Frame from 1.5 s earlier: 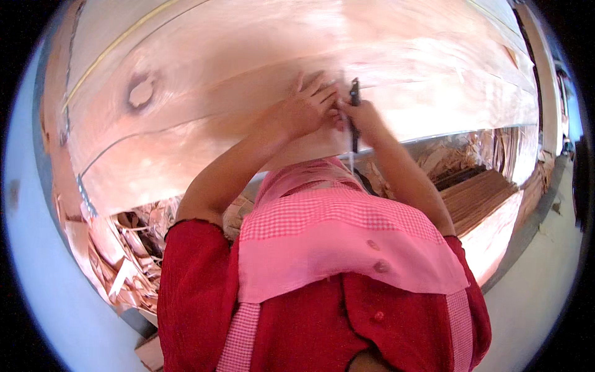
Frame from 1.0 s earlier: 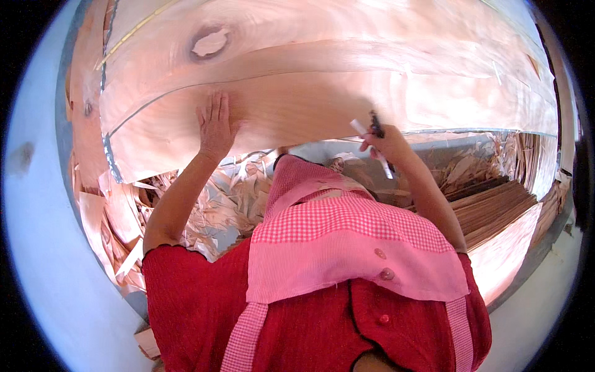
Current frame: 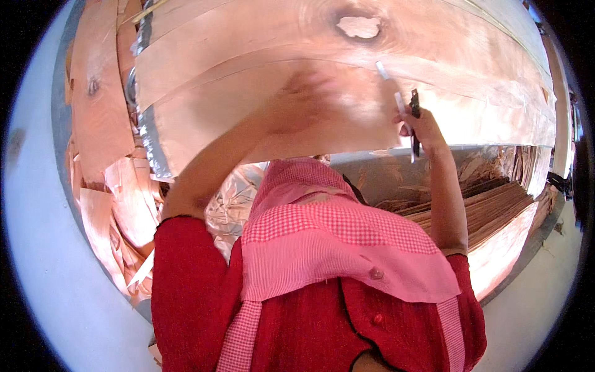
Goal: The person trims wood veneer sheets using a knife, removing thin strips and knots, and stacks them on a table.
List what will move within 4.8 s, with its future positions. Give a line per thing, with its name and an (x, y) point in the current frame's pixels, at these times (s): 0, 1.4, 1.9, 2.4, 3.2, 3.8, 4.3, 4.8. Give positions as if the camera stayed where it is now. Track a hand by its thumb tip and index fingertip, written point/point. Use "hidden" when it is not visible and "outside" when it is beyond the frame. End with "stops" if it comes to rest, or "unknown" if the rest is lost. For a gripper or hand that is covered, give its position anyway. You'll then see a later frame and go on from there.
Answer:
black utility knife: (416, 123) (189, 121) (245, 99) (236, 136) (186, 152) (232, 72) (226, 38) (219, 7)
white tape strip: (399, 104) (179, 127) (239, 88) (225, 130) hidden hidden hidden hidden
long veneer strip with knot hole: (414, 39) (414, 39) (414, 39) (414, 39) (416, 45) (411, 27) outside (144, 4)
left hand: (319, 115)/(335, 97) (166, 112)/(167, 98) (228, 88)/(240, 76) (199, 84)/(207, 70) (158, 88)/(158, 54) (125, 9)/(126, 4) unknown
right hand: (403, 111)/(401, 117) (177, 110)/(177, 118) (236, 78)/(232, 89) (220, 125)/(224, 127) (184, 135)/(188, 129) (241, 48)/(245, 50) (233, 22)/(255, 24) outside

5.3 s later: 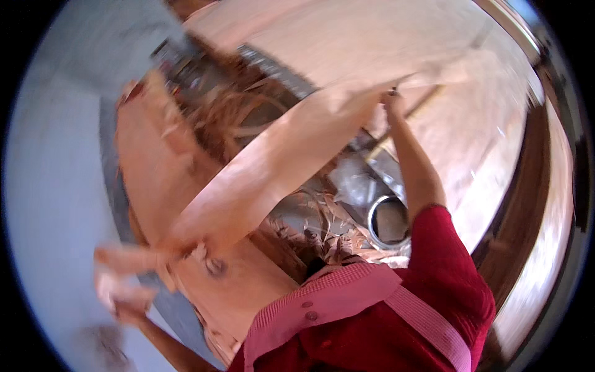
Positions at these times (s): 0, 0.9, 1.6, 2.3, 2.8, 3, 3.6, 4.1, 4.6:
black utility knife: (393, 92) (166, 358) (244, 221) (325, 102) (321, 54) (357, 78) (364, 119) (407, 147) (483, 300)
long veneer strip with knot hole: (270, 167) (94, 305) (164, 266) hidden hidden hidden hidden hidden hidden
large veneer sheet: (409, 42) (409, 42) (409, 42) (367, 35) (381, 14) (403, 30) (448, 84) (472, 102) (529, 192)
long bamboo stick: (430, 95) (430, 95) (430, 95) (430, 95) (430, 95) (430, 95) (295, 75) (368, 187) (447, 312)
left hand: (111, 301)/(105, 296) (176, 367)/outside (222, 310)/(211, 309) (238, 47)/(228, 42) (304, 48)/(305, 45) (287, 81)/(287, 76) (290, 102)/(288, 102) (352, 177)/(364, 166) (417, 231)/(407, 237)
right hand: (382, 94)/(383, 99) (175, 367)/(170, 368) (379, 97)/(391, 90) (321, 99)/(325, 99) (318, 42)/(316, 51) (355, 66)/(353, 70) (358, 117)/(356, 125) (401, 133)/(398, 141) (494, 287)/(492, 283)

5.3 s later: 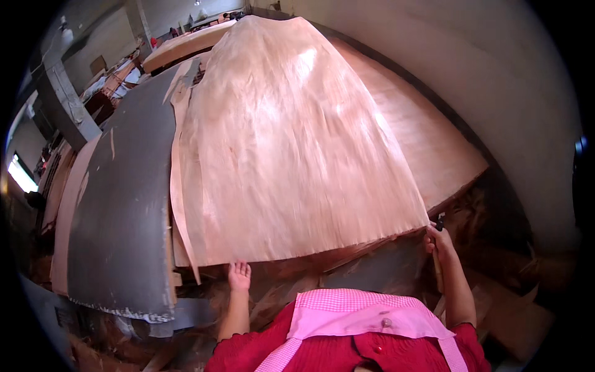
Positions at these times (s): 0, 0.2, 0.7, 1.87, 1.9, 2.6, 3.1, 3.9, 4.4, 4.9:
black utility knife: (439, 226) (469, 189) (466, 171) (484, 180) (485, 179) (489, 174) (491, 200) (479, 187) (474, 182) (488, 167)
large veneer sheet: (293, 149) (341, 131) (358, 131) (374, 125) (375, 124) (410, 139) (409, 142) (401, 141) (412, 154) (420, 154)
long bamboo stick: (437, 265) (468, 230) (472, 207) hidden hidden hidden hidden hidden hidden hidden
left hand: (229, 262)/(234, 260) (270, 219)/(273, 227) (294, 205)/(292, 211) (301, 188)/(288, 185) (304, 192)/(290, 189) (356, 244)/(348, 250) (364, 250)/(352, 255) (337, 248)/(321, 250) (354, 237)/(338, 241) (343, 242)/(332, 241)
right hand: (429, 226)/(426, 226) (462, 191)/(460, 195) (459, 173)/(458, 173) (478, 180)/(477, 179) (480, 179)/(479, 179) (486, 173)/(484, 175) (488, 198)/(489, 197) (477, 185)/(478, 184) (473, 183)/(473, 178) (490, 169)/(488, 164)

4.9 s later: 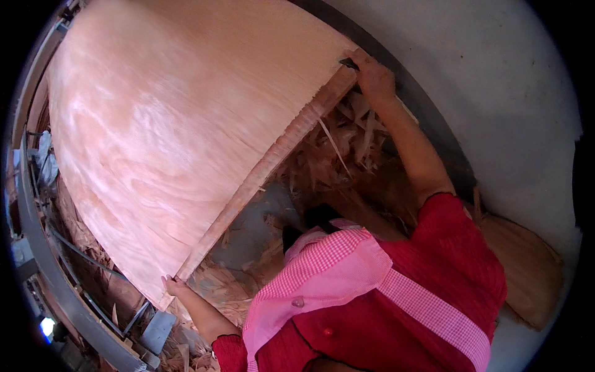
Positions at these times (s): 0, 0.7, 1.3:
black utility knife: (351, 65) (356, 81) (348, 104)
large veneer sheet: (177, 116) (184, 108) (190, 110)
right hand: (358, 69)/(350, 56) (364, 85)/(355, 74) (346, 105)/(349, 96)

